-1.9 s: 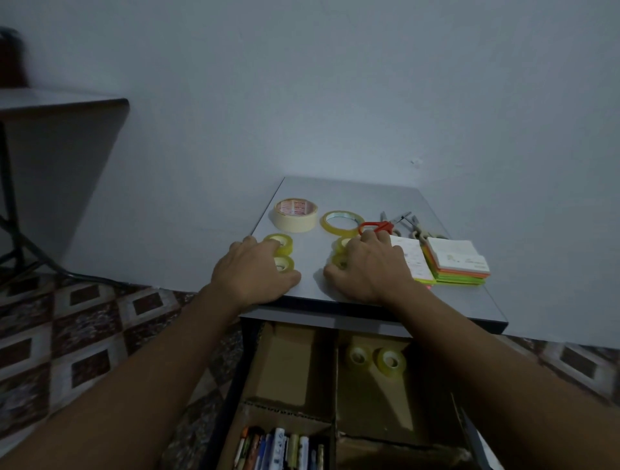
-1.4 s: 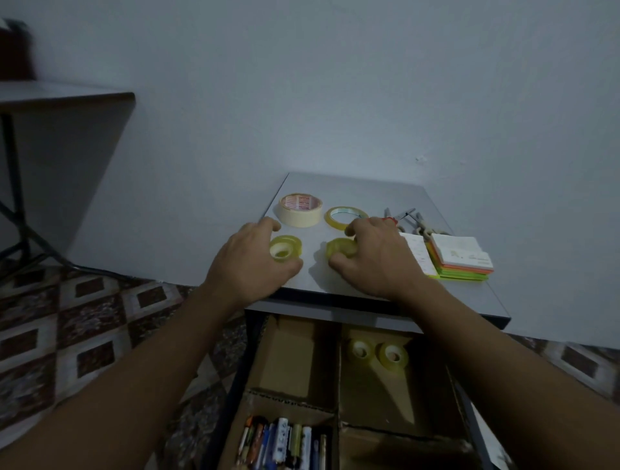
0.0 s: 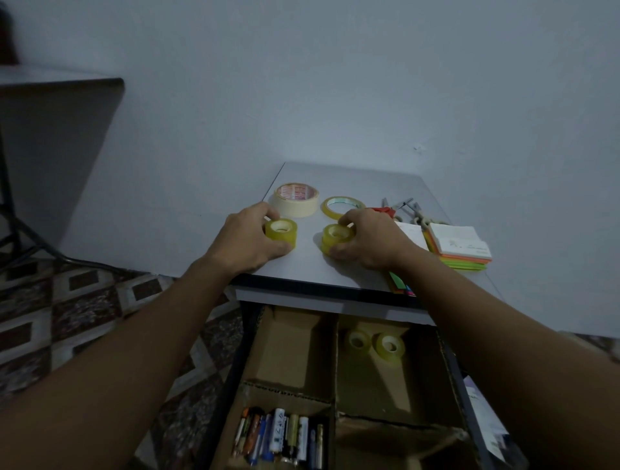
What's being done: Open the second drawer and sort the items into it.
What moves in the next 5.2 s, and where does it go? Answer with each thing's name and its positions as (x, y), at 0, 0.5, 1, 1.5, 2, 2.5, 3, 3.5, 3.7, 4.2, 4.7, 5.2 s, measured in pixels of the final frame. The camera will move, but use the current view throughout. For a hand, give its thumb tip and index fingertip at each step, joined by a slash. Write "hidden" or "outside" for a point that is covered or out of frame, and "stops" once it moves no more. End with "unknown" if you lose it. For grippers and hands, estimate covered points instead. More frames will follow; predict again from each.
stacked small yellow tape rolls: (282, 233) (286, 240) (330, 323) (373, 360) (376, 338) (372, 336) (373, 335) (365, 337) stops
stacked small yellow tape rolls: (337, 238) (338, 240) (381, 328) (414, 364) (400, 342) (393, 337) (393, 337) (399, 340) stops
left hand: (292, 245)/(279, 223) (301, 252)/(284, 230) (345, 344)/(331, 312) (386, 374)/(377, 350) (373, 353)/(366, 319) (364, 353)/(356, 332) (362, 354)/(358, 341) (368, 356)/(368, 339) (365, 357)/(370, 342) (317, 284)/(314, 292) (295, 225)/(286, 201) (292, 222)/(285, 205)
right hand: (325, 249)/(339, 223) (329, 247)/(344, 218) (371, 343)/(378, 296) (402, 374)/(413, 348) (400, 348)/(407, 338) (392, 354)/(405, 334) (387, 355)/(408, 332) (398, 363)/(415, 345) (404, 374)/(407, 361) (362, 326)/(357, 324) (329, 230)/(335, 221) (329, 228)/(334, 217)

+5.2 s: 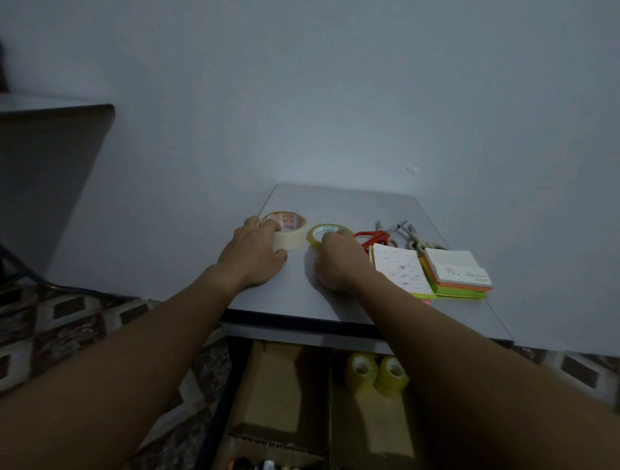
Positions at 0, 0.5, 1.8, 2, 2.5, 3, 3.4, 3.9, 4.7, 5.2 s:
cream masking tape roll: (285, 231) (269, 262) (337, 370) (358, 386) (379, 407) (376, 417) (368, 424) stops
thin yellowish clear tape roll: (329, 235) (317, 269) (414, 385) (424, 405) (445, 398) (426, 398) (414, 395) (369, 409) (369, 410) (369, 414)
left hand: (283, 250)/(276, 231) (276, 282)/(256, 273) (356, 418)/(329, 415) (382, 440)/(353, 430) (398, 457)/(371, 440) (380, 450)/(368, 428) (346, 404)/(342, 375) (311, 419)/(297, 376) (304, 421)/(297, 406) (323, 411)/(315, 397)
right hand: (321, 256)/(326, 243) (312, 286)/(318, 286) (440, 427)/(444, 430) (443, 438)/(445, 436) (463, 429)/(465, 428) (444, 427)/(444, 423) (428, 425)/(429, 419) (382, 436)/(370, 411) (384, 437)/(384, 431) (385, 425)/(372, 410)

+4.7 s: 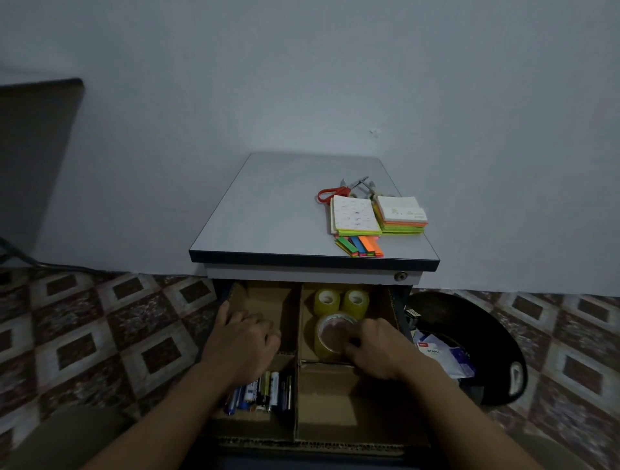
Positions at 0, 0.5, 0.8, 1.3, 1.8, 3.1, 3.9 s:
red-handled scissors: (342, 191) (342, 191) (342, 191) (342, 191) (344, 188) (318, 149) (253, 259)
cream-handled scissors: (374, 193) (374, 193) (374, 193) (376, 191) (377, 189) (379, 160) (315, 241)
left hand: (276, 332)/(274, 329) (290, 322)/(285, 316) (312, 264)/(306, 268) (325, 182)/(318, 187) (339, 185)/(328, 181) (314, 158)/(299, 161) (256, 279)/(238, 277)
right hand: (343, 344)/(345, 342) (340, 330)/(332, 323) (328, 291)/(327, 296) (368, 174)/(364, 181) (386, 188)/(391, 189) (377, 167)/(390, 169) (315, 249)/(324, 252)

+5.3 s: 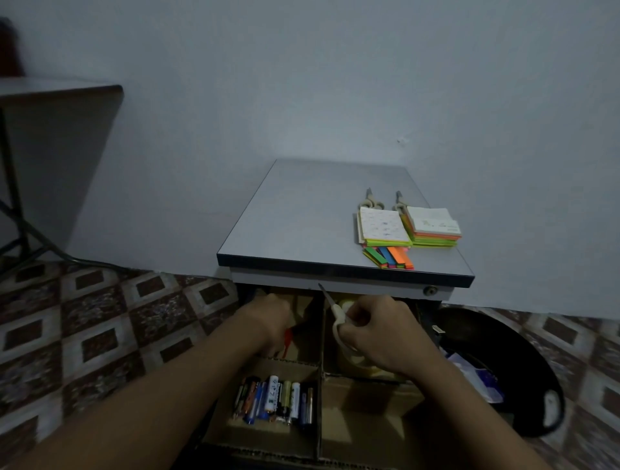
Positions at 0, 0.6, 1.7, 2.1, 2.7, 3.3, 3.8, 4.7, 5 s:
red-handled scissors: (288, 337) (268, 348) stops
cream-handled scissors: (338, 314) (327, 319) (287, 349) (289, 344) stops
cream-handled scissors: (371, 201) (371, 201) (371, 201) (371, 201) (371, 201) (373, 203) (372, 201) (322, 189) (300, 251)
cream-handled scissors: (400, 203) (400, 203) (400, 203) (400, 203) (402, 202) (404, 201) (400, 200) (369, 194) (343, 251)
left hand: (279, 338)/(278, 336) (285, 318)/(285, 318) (252, 308)/(261, 299) (274, 313)/(266, 310) (348, 174)/(343, 180) (380, 206)/(362, 202) (376, 206)/(362, 200) (324, 198)/(316, 199) (298, 263)/(290, 263)
right hand: (337, 323)/(343, 321) (325, 329)/(333, 330) (285, 334)/(297, 327) (291, 330)/(294, 337) (391, 188)/(386, 199) (404, 202)/(417, 204) (401, 204)/(413, 199) (371, 205)/(379, 205) (344, 264)/(355, 261)

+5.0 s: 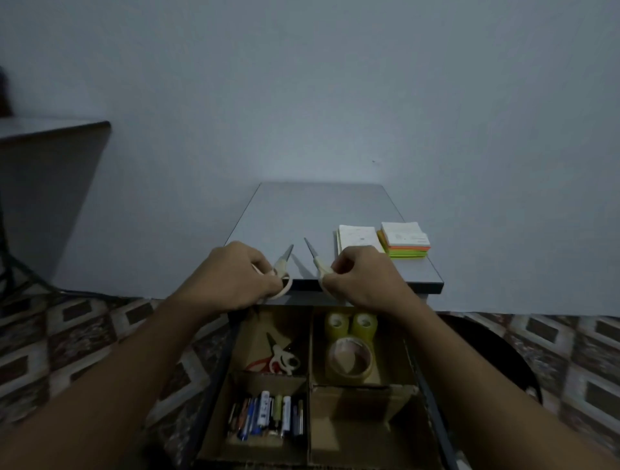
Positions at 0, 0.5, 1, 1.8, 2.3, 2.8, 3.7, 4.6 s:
cream-handled scissors: (282, 268) (263, 346) (278, 353) (265, 355) stops
cream-handled scissors: (322, 266) (317, 310) (318, 312) (279, 342) (273, 352) stops
left hand: (281, 279)/(274, 280) (267, 352)/(256, 351) (268, 356)/(266, 355) (238, 323)/(244, 323) (238, 322)/(243, 321) (238, 322)/(244, 320) (247, 327)/(244, 318) (328, 241)/(328, 244)
right hand: (323, 278)/(333, 275) (316, 319)/(322, 312) (318, 320)/(322, 312) (276, 343)/(289, 343) (272, 356)/(282, 345) (269, 351)/(280, 347) (273, 353)/(279, 355) (387, 234)/(388, 240)

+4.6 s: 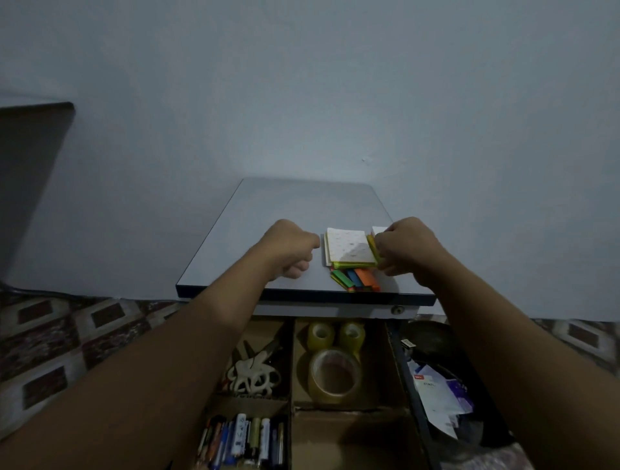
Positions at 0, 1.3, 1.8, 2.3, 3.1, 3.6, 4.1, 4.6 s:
white and green sticky note pad: (350, 247) (334, 238) (322, 236) (306, 234) (310, 228) (254, 231) (263, 233) (225, 226)
pink sticky note pad: hidden (330, 256) (330, 256) (326, 253) (315, 254) (309, 241) (315, 241) (305, 237)
pale orange sticky note pad: hidden hidden hidden (333, 241) (326, 239) (274, 231) (252, 227) (252, 227)
left hand: (315, 248)/(314, 251) (332, 244)/(316, 242) unknown
right hand: (378, 242)/(379, 248) (359, 238)/(356, 242) (345, 241)/(342, 239) (347, 234)/(347, 236) (340, 237)/(335, 239) (319, 236)/(329, 237) (314, 239)/(334, 237) (311, 236)/(310, 229)

